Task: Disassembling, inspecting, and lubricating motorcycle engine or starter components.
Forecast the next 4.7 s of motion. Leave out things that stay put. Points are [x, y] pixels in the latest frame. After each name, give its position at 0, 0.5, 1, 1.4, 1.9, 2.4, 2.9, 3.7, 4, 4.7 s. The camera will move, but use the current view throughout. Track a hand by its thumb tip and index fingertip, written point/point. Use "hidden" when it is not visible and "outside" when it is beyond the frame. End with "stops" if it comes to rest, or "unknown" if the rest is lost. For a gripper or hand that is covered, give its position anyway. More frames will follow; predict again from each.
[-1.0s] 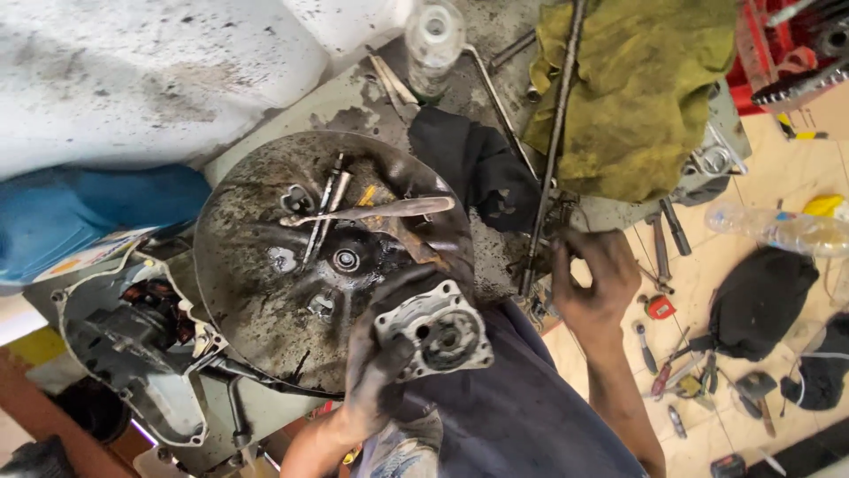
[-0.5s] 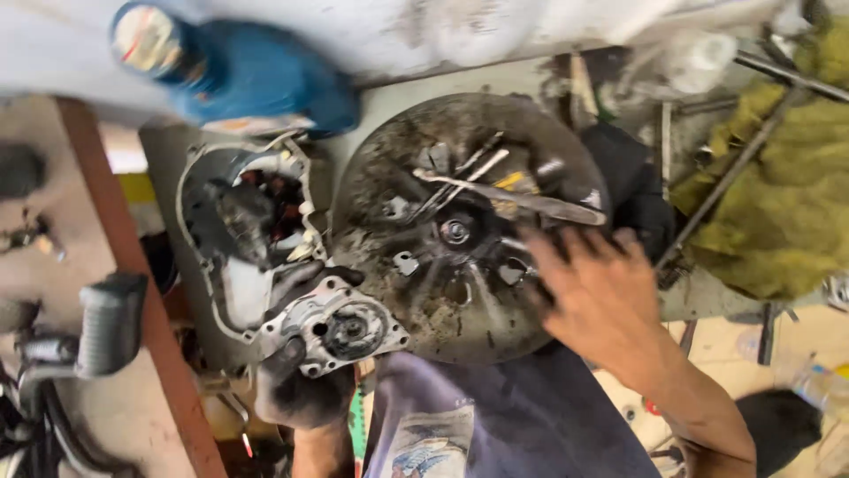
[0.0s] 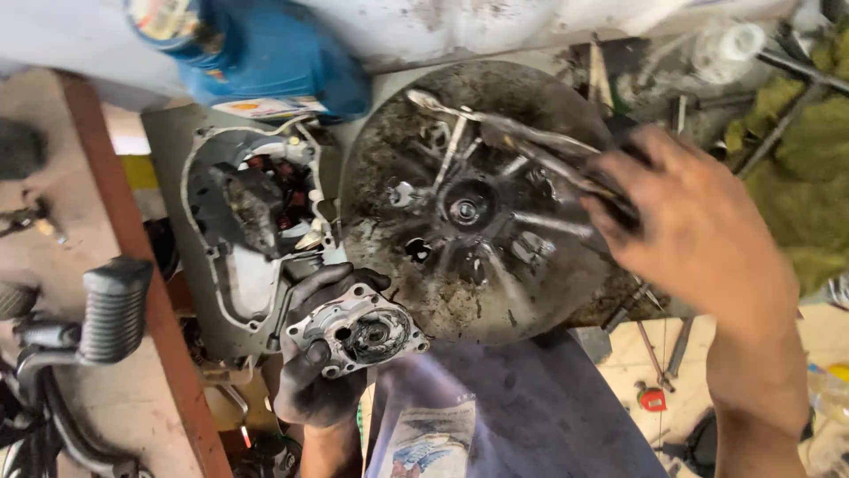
aluminium starter motor end cover: [358, 332] [359, 335] [367, 338] [357, 335] [365, 359] [393, 391] [399, 404] [515, 354] [527, 355] [389, 343]
greasy toothbrush: [511, 127] [517, 146] stops
worn yellow-handled paintbrush: [564, 170] [576, 201] stops
left hand: [313, 352]/[337, 267] [316, 359]/[342, 274] [328, 358]/[351, 272] [316, 355]/[346, 273] [328, 379]/[352, 292] [362, 416]/[379, 323] [371, 433]/[382, 335] [492, 368]/[497, 283] [512, 365]/[516, 283] [353, 357]/[369, 279]
right hand: [581, 212]/[581, 164] [496, 246]/[447, 190] [425, 250]/[401, 192] [470, 244]/[430, 196] [452, 216]/[430, 197] [455, 233]/[419, 195] [445, 223]/[406, 193] [710, 316]/[734, 304] [713, 319]/[743, 305] [650, 313]/[667, 307]

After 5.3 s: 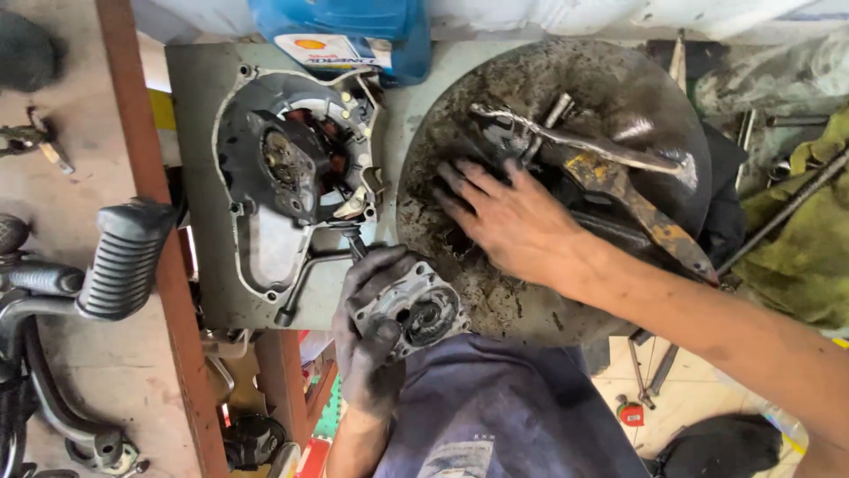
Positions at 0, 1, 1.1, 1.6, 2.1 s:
aluminium starter motor end cover: [413, 311] [417, 302] [413, 300] [492, 280] [452, 295]
left hand: [392, 325]/[391, 249] [389, 321]/[395, 244] [391, 318]/[394, 237] [476, 295]/[478, 220] [420, 309]/[426, 236]
right hand: [486, 230]/[445, 187] [534, 222]/[529, 196] [551, 237]/[555, 200] [619, 291]/[638, 266] [709, 321]/[730, 313]

